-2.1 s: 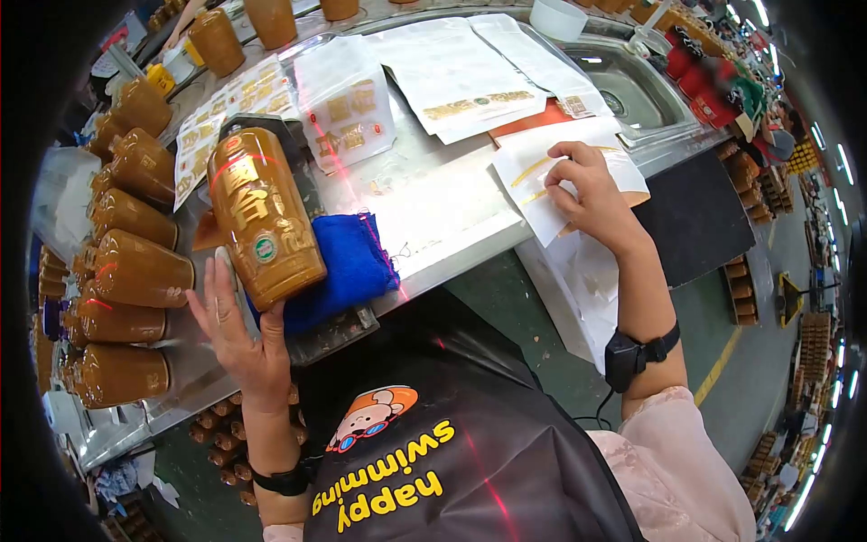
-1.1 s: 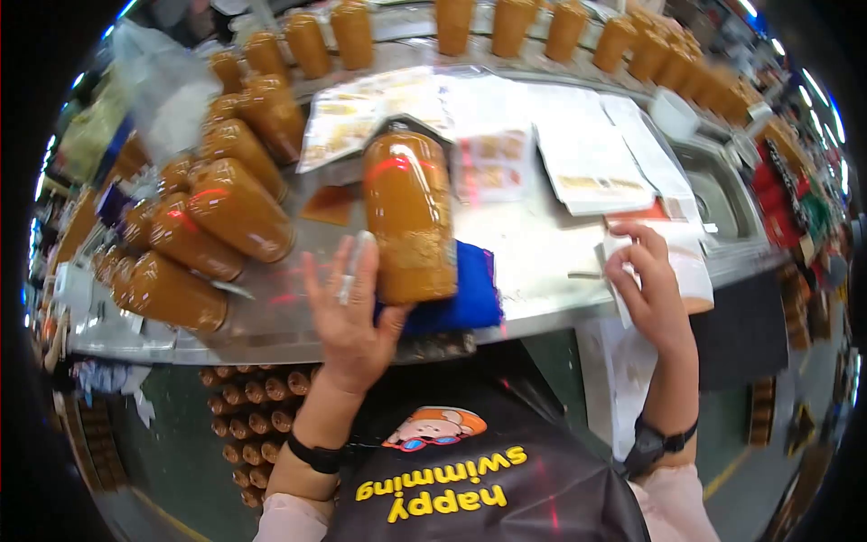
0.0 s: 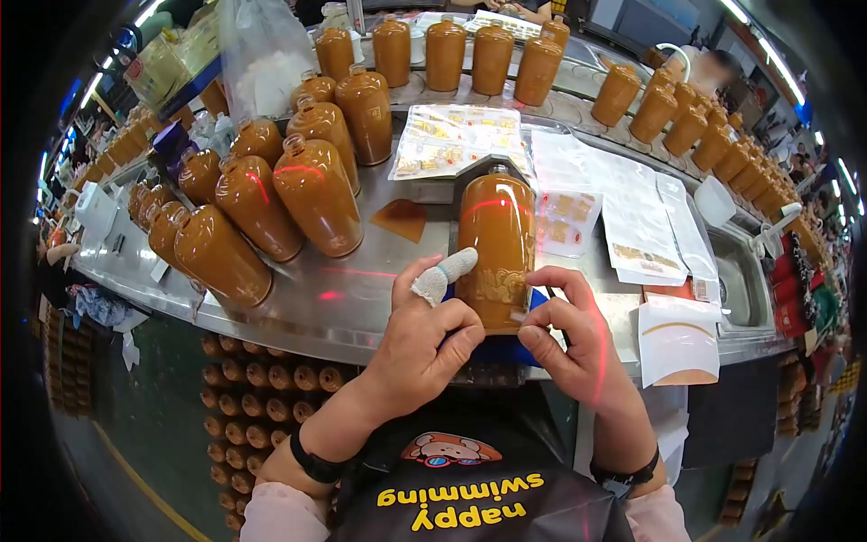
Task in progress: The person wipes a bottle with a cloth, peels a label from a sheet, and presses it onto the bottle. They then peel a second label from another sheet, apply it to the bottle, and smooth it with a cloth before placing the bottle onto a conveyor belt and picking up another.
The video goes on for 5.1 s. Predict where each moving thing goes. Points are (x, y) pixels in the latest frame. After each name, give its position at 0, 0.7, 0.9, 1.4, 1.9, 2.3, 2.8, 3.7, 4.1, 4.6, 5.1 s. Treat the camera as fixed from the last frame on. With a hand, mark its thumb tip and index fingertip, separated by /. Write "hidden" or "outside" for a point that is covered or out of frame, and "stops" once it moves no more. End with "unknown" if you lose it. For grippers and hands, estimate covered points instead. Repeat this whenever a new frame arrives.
thin gold label strip: (504, 327) (491, 326) (494, 326) (496, 324) (491, 324) (496, 324) (493, 327) (504, 324) (519, 322) (519, 323) (527, 324)
left hand: (480, 335)/(474, 330) (467, 315)/(445, 283) (469, 312)/(447, 279) (472, 310)/(445, 271) (458, 302)/(445, 272) (473, 311)/(445, 272) (445, 315)/(429, 287) (469, 352)/(473, 352) (483, 358)/(494, 356) (500, 331)/(495, 316) (493, 340)/(502, 327)
right hand: (520, 337)/(530, 330) (515, 324)/(527, 324) (518, 324)/(529, 327) (520, 328)/(530, 328) (525, 325)/(528, 325) (511, 327)/(531, 325) (510, 327)/(530, 325) (522, 328)/(534, 326) (547, 324)/(546, 323) (543, 332)/(549, 318) (555, 339)/(563, 318)

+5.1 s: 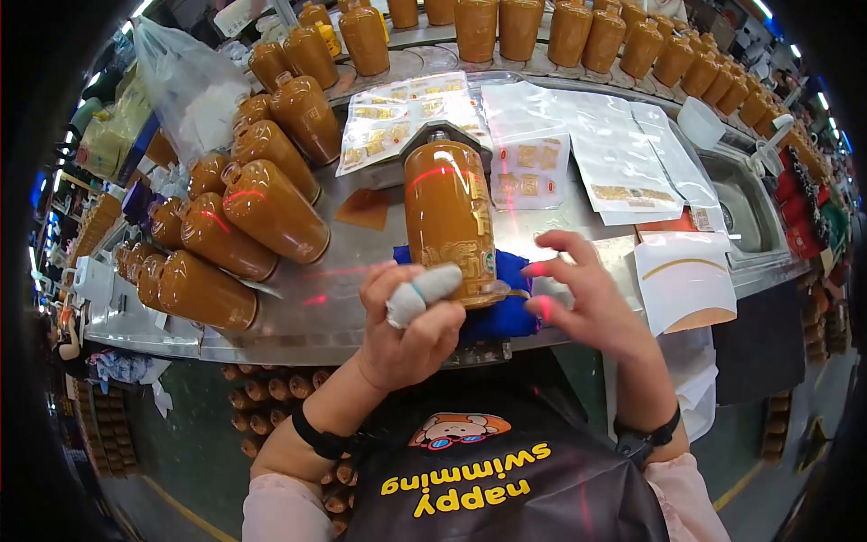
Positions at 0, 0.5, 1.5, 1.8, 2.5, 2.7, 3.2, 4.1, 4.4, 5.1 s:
left hand: (459, 319)/(459, 307) (455, 312)/(423, 277) (441, 332)/(444, 334) (439, 331)/(443, 334) (436, 330)/(437, 329) (436, 330)/(439, 329) (447, 340)/(455, 340) (450, 333)/(464, 336) (476, 313)/(485, 300) (472, 345)/(483, 340)
right hand: (534, 305)/(538, 281) (589, 278)/(592, 263) (552, 291)/(556, 281) (612, 290)/(610, 268) (526, 327)/(539, 312) (534, 324)/(545, 315) (539, 305)/(550, 306) (541, 303)/(552, 304) (539, 303)/(551, 304) (540, 299)/(549, 295)

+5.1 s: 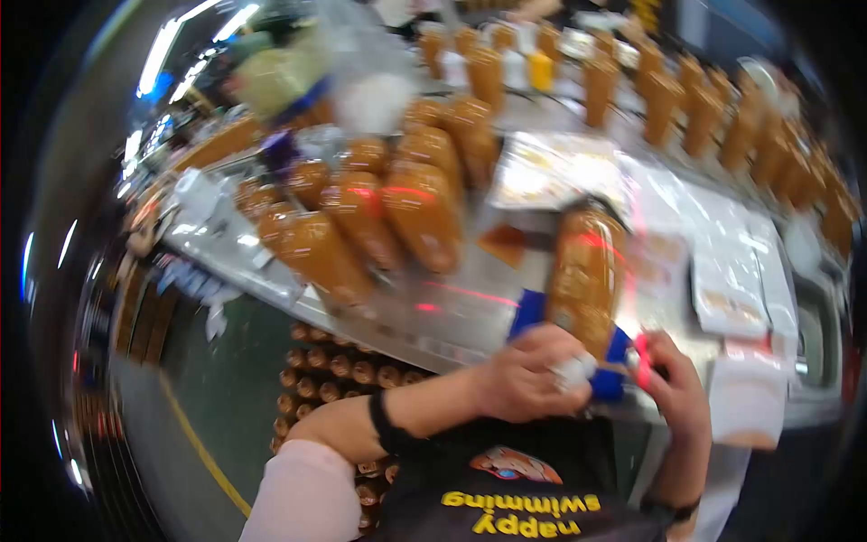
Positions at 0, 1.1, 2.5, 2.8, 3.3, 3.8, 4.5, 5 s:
left hand: (567, 395)/(581, 394) (522, 352)/(510, 319) (529, 353)/(520, 325) stops
right hand: (634, 375)/(641, 373) (637, 356)/(638, 338) stops

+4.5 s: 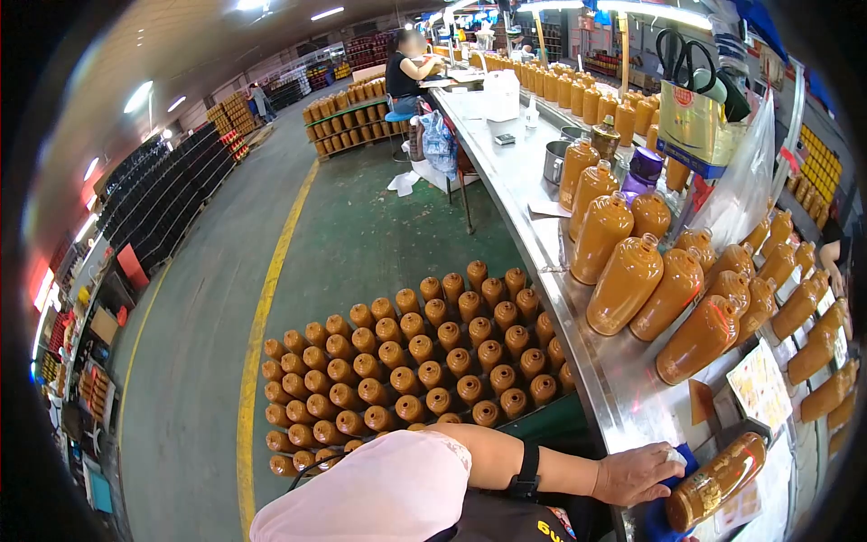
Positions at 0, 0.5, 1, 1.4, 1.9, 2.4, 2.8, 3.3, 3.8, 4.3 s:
right hand: outside/(684, 539) outside/(685, 538) outside/(685, 538) outside/(685, 538) outside/(685, 538) outside/(685, 538) outside/(685, 538) outside/(685, 538) outside/(688, 540) outside

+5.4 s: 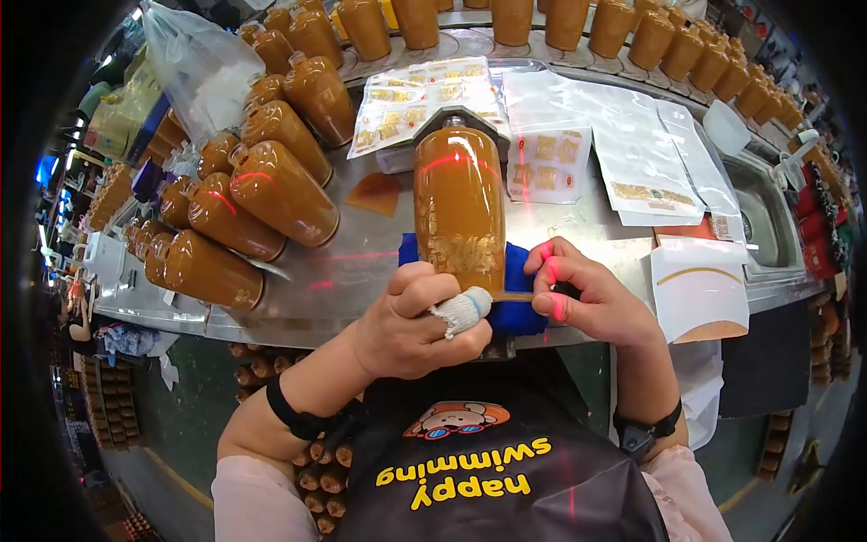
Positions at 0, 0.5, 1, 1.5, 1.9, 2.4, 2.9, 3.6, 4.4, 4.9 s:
thin gold label strip: (509, 295) (496, 297) (511, 295) (509, 294) (503, 294) (503, 293) (504, 294) (494, 294) (491, 298) (484, 299)
dark green squeegee card: (566, 290) (574, 291) (576, 290) (574, 289) (570, 286) (568, 285) (564, 286) (560, 289) (554, 293) (533, 299)
left hand: (467, 337)/(478, 334) (461, 304)/(447, 292) (463, 337)/(475, 337) (462, 333)/(472, 330) (455, 327)/(466, 324) (458, 325)/(470, 327) (462, 327)/(472, 333) (451, 330)/(465, 333) (472, 308)/(486, 292) (473, 293)/(449, 250)

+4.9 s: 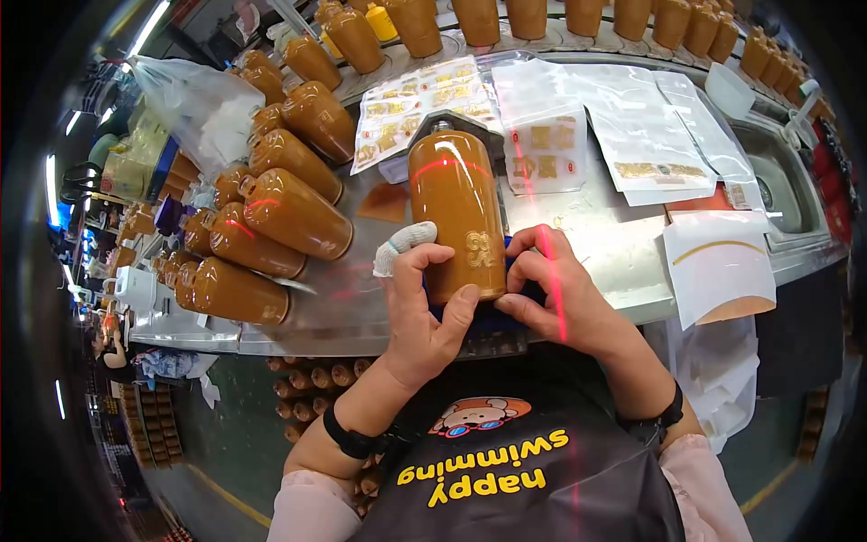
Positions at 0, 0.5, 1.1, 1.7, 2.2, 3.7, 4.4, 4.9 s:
thin gold label strip: (488, 295) (490, 295) (491, 295) (489, 296) (487, 294) (462, 296) stops
dark green squeegee card: (534, 291) (533, 291) (533, 291) (570, 267) (537, 317) (499, 284) (520, 280) (522, 284)
left hand: (471, 291)/(443, 251) (472, 289)/(444, 248) (478, 289)/(444, 251) (472, 288)/(442, 249) (475, 289)/(445, 249) (439, 324)/(445, 309) (477, 302)/(430, 243) (469, 302)/(413, 240)

